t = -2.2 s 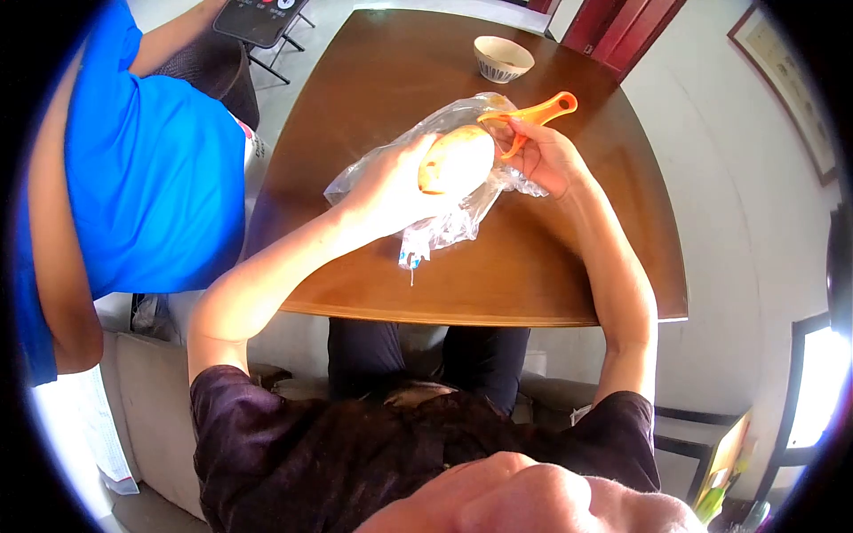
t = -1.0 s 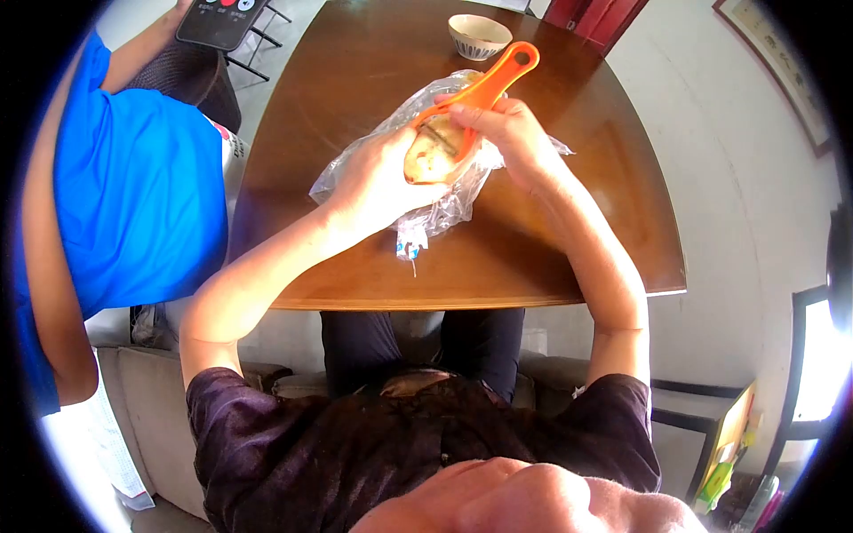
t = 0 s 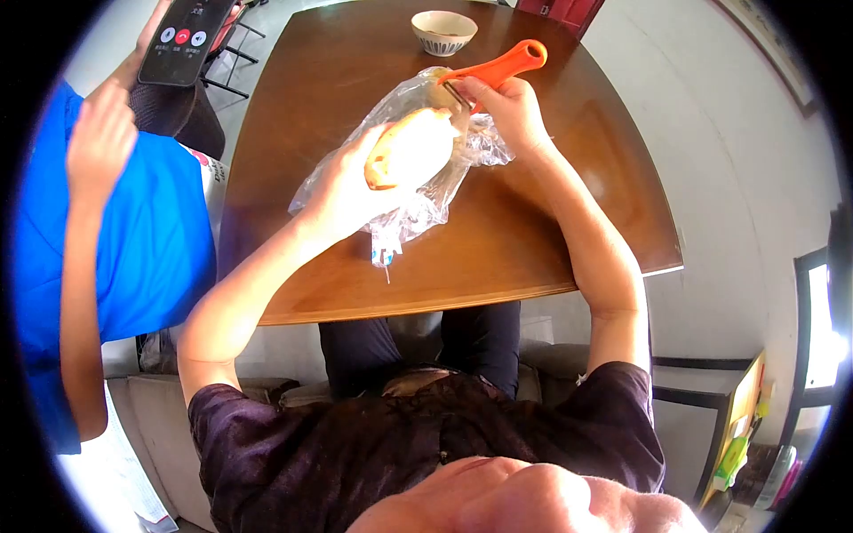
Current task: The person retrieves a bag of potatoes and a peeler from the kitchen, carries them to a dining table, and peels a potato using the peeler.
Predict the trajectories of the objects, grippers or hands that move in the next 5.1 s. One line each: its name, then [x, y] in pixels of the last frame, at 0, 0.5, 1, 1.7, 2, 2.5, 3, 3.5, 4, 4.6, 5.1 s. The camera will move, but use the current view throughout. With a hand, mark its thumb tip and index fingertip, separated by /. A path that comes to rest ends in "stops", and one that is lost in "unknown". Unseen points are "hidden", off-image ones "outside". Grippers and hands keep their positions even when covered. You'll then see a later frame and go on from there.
large potato: [409, 151] [406, 155] [406, 150] [416, 154] [411, 148] [409, 145] [389, 134] [405, 146] [417, 156] [416, 157] [410, 162]
orange peeler: [488, 75] [484, 87] [468, 83] [465, 94] [472, 90] [482, 87] [480, 92] [491, 101] [491, 79] [477, 86] [444, 113]
left hand: [410, 189]/[399, 130] [411, 188]/[393, 134] [407, 185]/[391, 127] [415, 192]/[405, 128] [410, 186]/[397, 125] [406, 186]/[392, 125] [389, 169]/[372, 118] [399, 182]/[385, 130] [418, 206]/[400, 132] [416, 202]/[402, 135] [414, 199]/[389, 163]
right hand: [468, 81]/[457, 82] [464, 102]/[446, 104] [460, 83]/[434, 89] [457, 90]/[440, 94] [462, 90]/[441, 92] [472, 89]/[451, 87] [471, 95]/[451, 100] [484, 109]/[472, 124] [481, 83]/[458, 85] [465, 88]/[448, 92] [418, 127]/[407, 127]

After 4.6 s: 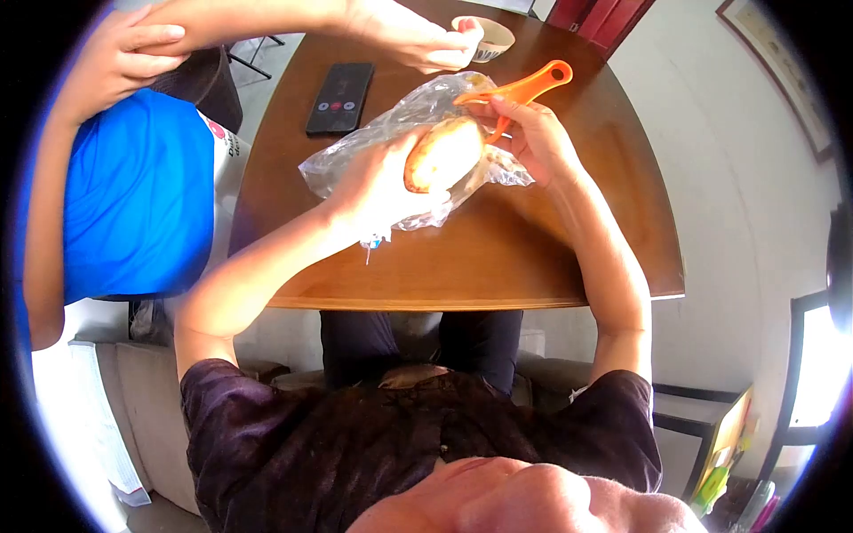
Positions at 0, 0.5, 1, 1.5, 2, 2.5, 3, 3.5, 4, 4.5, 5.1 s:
large potato: [444, 156] [437, 160] [449, 164] [449, 168] [416, 111] [447, 145] [457, 146] [458, 149] [457, 148] [453, 147] [447, 159]
orange peeler: [510, 96] [479, 118] [525, 88] [520, 92] [511, 105] [517, 110] [516, 100] [529, 105] [500, 104] [506, 97] [502, 104]
left hand: [439, 200]/[433, 133] [438, 196]/[417, 158] [442, 199]/[434, 132] [440, 202]/[430, 136] [409, 140]/[420, 109] [453, 176]/[461, 136] [453, 167]/[449, 133] [452, 187]/[434, 124] [448, 189]/[437, 122] [444, 185]/[432, 120] [363, 115]/[359, 125]
right hand: [499, 96]/[481, 98] [453, 128]/[441, 126] [505, 88]/[481, 91] [497, 102]/[481, 105] [498, 112]/[484, 120] [503, 122]/[490, 130] [501, 108]/[485, 109] [518, 99]/[501, 99] [484, 109]/[472, 109] [490, 104]/[474, 106] [493, 108]/[474, 115]

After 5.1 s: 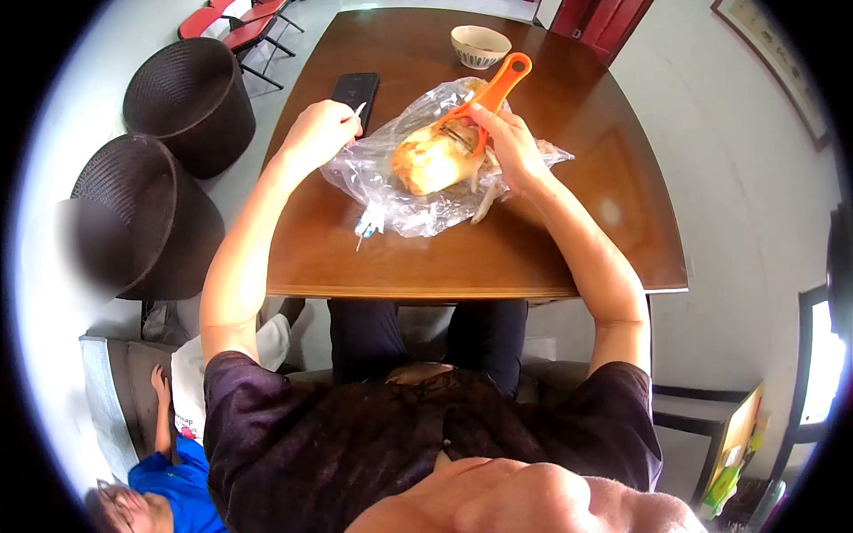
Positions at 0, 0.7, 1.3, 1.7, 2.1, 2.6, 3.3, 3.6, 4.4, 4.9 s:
large potato: [437, 159] [437, 159] [437, 159] [439, 155] [452, 156] [442, 153] [438, 154] [432, 147] [432, 132] [440, 138]
orange peeler: [484, 103] [499, 94] [516, 94] [508, 97] [506, 96] [503, 97] [511, 98] [493, 103] [501, 104] [502, 109]
left hand: [358, 120]/[356, 129] [339, 116]/[339, 117] [391, 132]/[396, 116] [425, 154]/[405, 137] [441, 193]/[425, 138] [440, 169]/[427, 125] [433, 168]/[431, 131] [418, 139]/[420, 131] [421, 138]/[406, 107] [442, 142]/[428, 102]
right hand: [474, 106]/[459, 115] [487, 98]/[471, 104] [496, 96]/[489, 99] [499, 96]/[484, 107] [495, 98]/[481, 107] [490, 98]/[470, 104] [498, 100]/[484, 102] [476, 102]/[458, 104] [493, 103]/[479, 105] [492, 110]/[475, 112]

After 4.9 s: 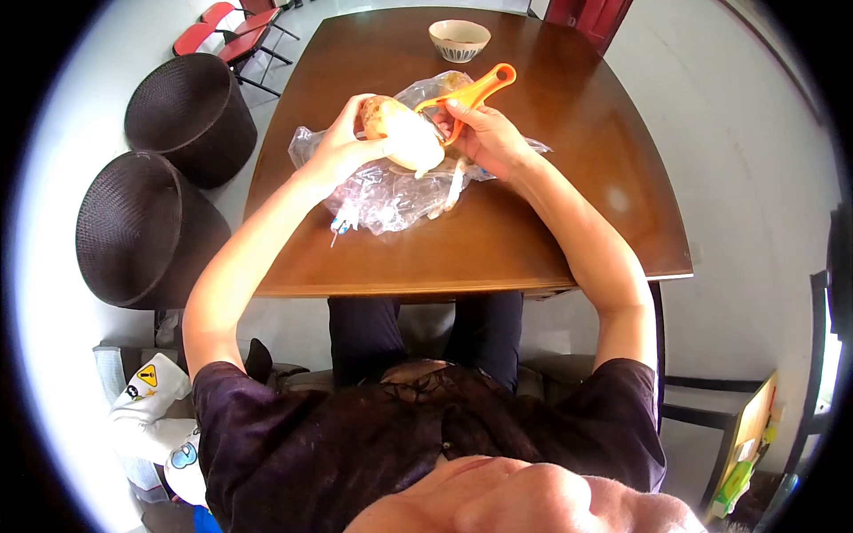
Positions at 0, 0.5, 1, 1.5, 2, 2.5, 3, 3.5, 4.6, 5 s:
large potato: [403, 135] [399, 102] [392, 125] [389, 126] [393, 127] [402, 137] [394, 134] [407, 152] [401, 180] [383, 161]
orange peeler: [464, 99] [484, 86] [449, 106] [461, 99] [465, 105] [456, 104] [468, 95] [470, 89] [458, 92] [448, 109]
left hand: [400, 138]/[389, 102] [367, 71]/[395, 74] [373, 102]/[398, 104] [364, 103]/[385, 106] [370, 103]/[387, 101] [392, 120]/[398, 108] [362, 102]/[397, 103] [393, 123]/[418, 119] [398, 171]/[411, 136] [391, 150]/[388, 115]
right hand: [453, 101]/[438, 106] [470, 80]/[454, 79] [430, 110]/[422, 101] [449, 95]/[432, 95] [449, 103]/[435, 104] [445, 103]/[432, 105] [457, 88]/[435, 88] [454, 89]/[440, 86] [441, 97]/[425, 98] [432, 111]/[418, 102]

